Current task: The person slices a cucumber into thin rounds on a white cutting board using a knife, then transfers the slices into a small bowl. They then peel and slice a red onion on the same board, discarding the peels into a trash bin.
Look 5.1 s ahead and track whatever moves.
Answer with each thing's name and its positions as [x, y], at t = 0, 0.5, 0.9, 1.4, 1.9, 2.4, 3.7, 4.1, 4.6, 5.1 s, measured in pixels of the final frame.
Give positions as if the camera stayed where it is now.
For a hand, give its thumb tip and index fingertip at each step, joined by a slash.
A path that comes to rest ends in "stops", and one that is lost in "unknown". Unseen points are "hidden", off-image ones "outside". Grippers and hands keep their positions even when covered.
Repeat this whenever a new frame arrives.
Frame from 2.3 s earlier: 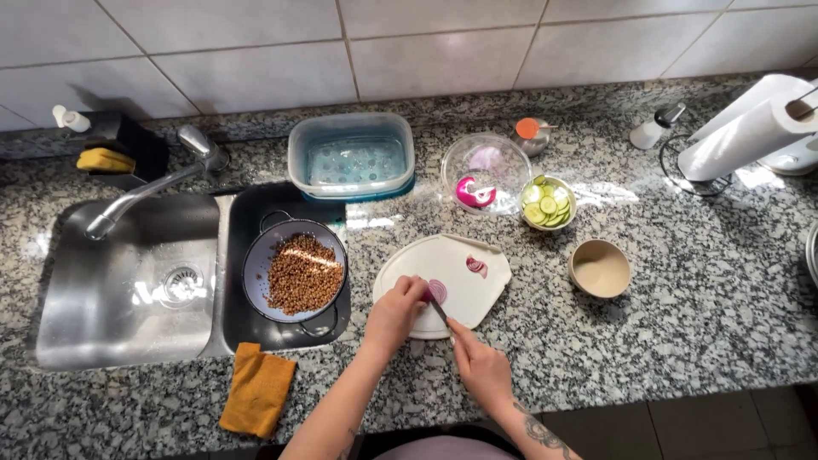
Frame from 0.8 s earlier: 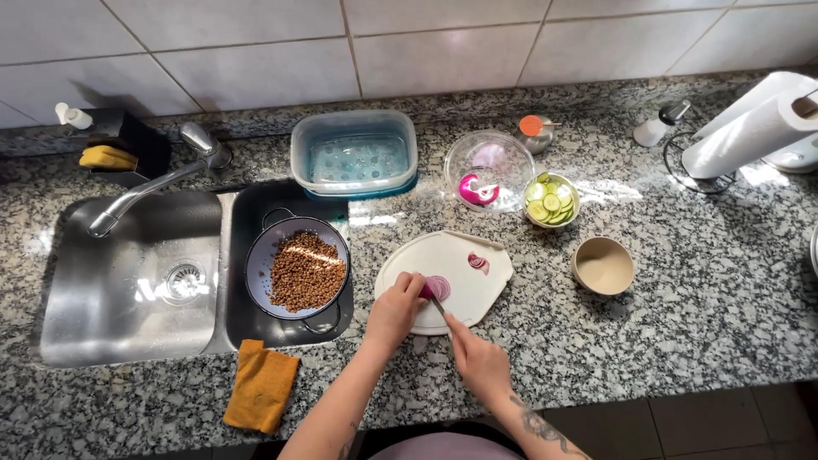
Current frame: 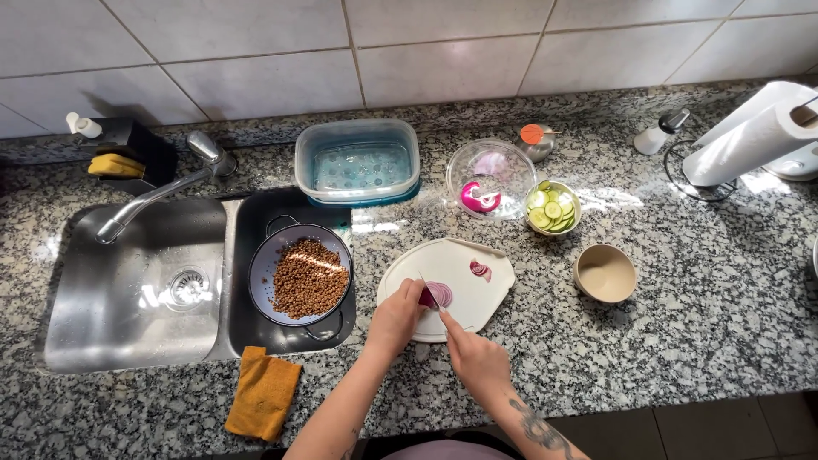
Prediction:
knife with cream handle: [440, 309] [434, 306] [448, 327] [444, 317] [428, 294] [441, 322] [441, 314] [441, 317] [446, 328] [451, 327]
right hand: [448, 336]/[441, 311] [444, 335]/[438, 314] [456, 346]/[449, 327] [454, 345]/[448, 320] [441, 320]/[431, 302] [447, 344]/[442, 322] [449, 338]/[444, 318] [446, 335]/[439, 318] [451, 343]/[446, 328] [455, 340]/[449, 324]

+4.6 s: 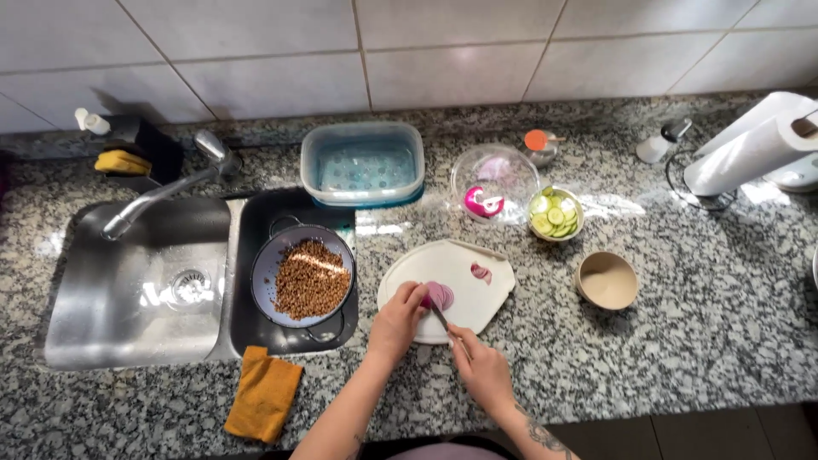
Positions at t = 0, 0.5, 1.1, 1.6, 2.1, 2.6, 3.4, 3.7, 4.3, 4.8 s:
knife with cream handle: [447, 328] [453, 327] [441, 316] [437, 313] [446, 324] [449, 326] [440, 316] [433, 307] [445, 326] [442, 319]

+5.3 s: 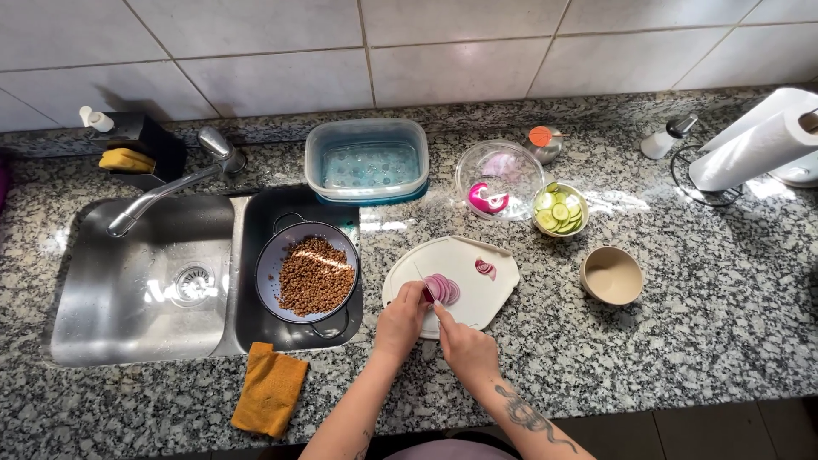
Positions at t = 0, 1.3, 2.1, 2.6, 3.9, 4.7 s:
knife with cream handle: [433, 302] [454, 322] [437, 316] [429, 301] [426, 308] [449, 323]
right hand: [443, 329]/[439, 307] [460, 344]/[461, 323] [461, 352]/[442, 316] [452, 338]/[434, 308] [440, 334]/[427, 311] [456, 335]/[451, 317]

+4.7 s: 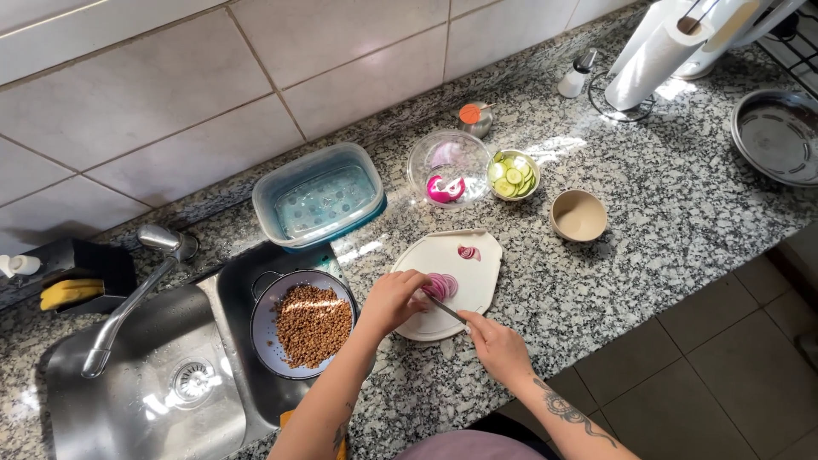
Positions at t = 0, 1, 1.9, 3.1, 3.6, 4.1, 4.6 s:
knife with cream handle: [461, 319] [486, 304] [469, 335] [608, 256] [519, 288] [524, 282] [566, 268]
sliced red onion: [440, 287] [440, 288] [440, 290] [560, 229] [472, 281] [459, 278] [465, 274]
left hand: [426, 306]/[429, 285] [424, 294]/[441, 265] [438, 303]/[441, 282] [564, 243]/[554, 229] [485, 287]/[469, 278] [471, 288]/[459, 275] [472, 282]/[462, 272]
right hand: [472, 329]/[460, 314] [494, 311]/[481, 300] [475, 341]/[468, 331] [615, 259]/[599, 254] [530, 287]/[514, 285] [541, 286]/[524, 280] [574, 274]/[563, 260]

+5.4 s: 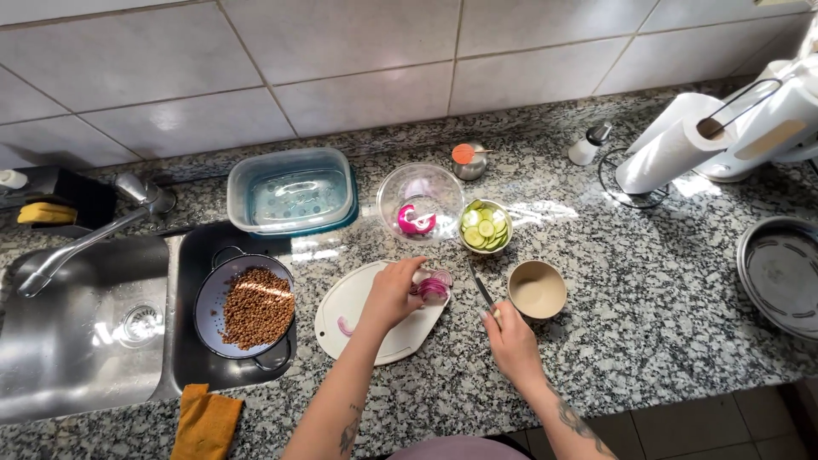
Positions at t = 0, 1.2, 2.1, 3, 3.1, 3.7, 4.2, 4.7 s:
knife with cream handle: [492, 307] [436, 272] [434, 280] [371, 297] [364, 298] [326, 302] [353, 294] [365, 343]
red onion scraps: hidden [406, 290] [396, 298] [376, 307] [373, 309] [339, 311] [319, 316] [298, 344]
left hand: [423, 308]/[427, 264] [411, 304]/[410, 273] [389, 300]/[396, 296] [368, 327]/[366, 293] [371, 324]/[371, 293] [331, 296]/[348, 291] [317, 293]/[308, 310] [295, 325]/[295, 317]
right hand: [484, 313]/[490, 320] [430, 292]/[442, 280] [423, 300]/[443, 288] [388, 305]/[389, 294] [380, 303]/[381, 294] [344, 306]/[345, 295] [379, 298]/[383, 287] [398, 357]/[390, 334]

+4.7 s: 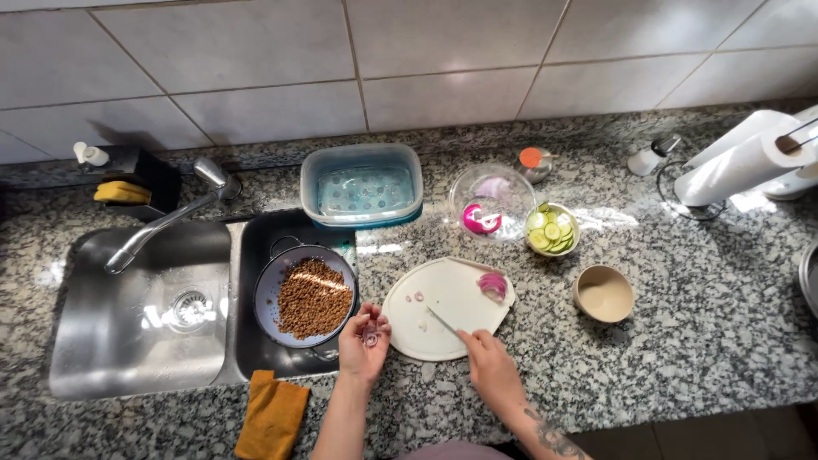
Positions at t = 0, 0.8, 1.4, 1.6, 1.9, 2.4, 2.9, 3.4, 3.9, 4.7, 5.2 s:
knife with cream handle: [456, 333] [480, 340] [416, 349] [406, 346] [399, 346] [461, 313] [464, 318] [464, 318] [464, 318] [464, 318] hidden
red onion scraps: [369, 333] [358, 328] [396, 309] [394, 311] [383, 312] [358, 309] [352, 325] [359, 322] [353, 318] [399, 331] outside
left hand: [369, 314]/[368, 307] [363, 304]/[379, 309] [391, 300]/[404, 303] [388, 300]/[403, 305] [384, 295]/[385, 297] [361, 287]/[369, 291] [353, 306]/[364, 308] [361, 295]/[374, 296] [351, 296]/[363, 296] [404, 313]/[414, 315] outside
right hand: [472, 350]/[462, 327] [478, 355]/[484, 332] [412, 355]/[419, 334] [403, 350]/[406, 330] [395, 350]/[394, 328] [467, 329]/[458, 312] [396, 317]/[392, 314] [372, 315]/[369, 309] [438, 302]/[434, 293] [434, 326]/[437, 329] outside

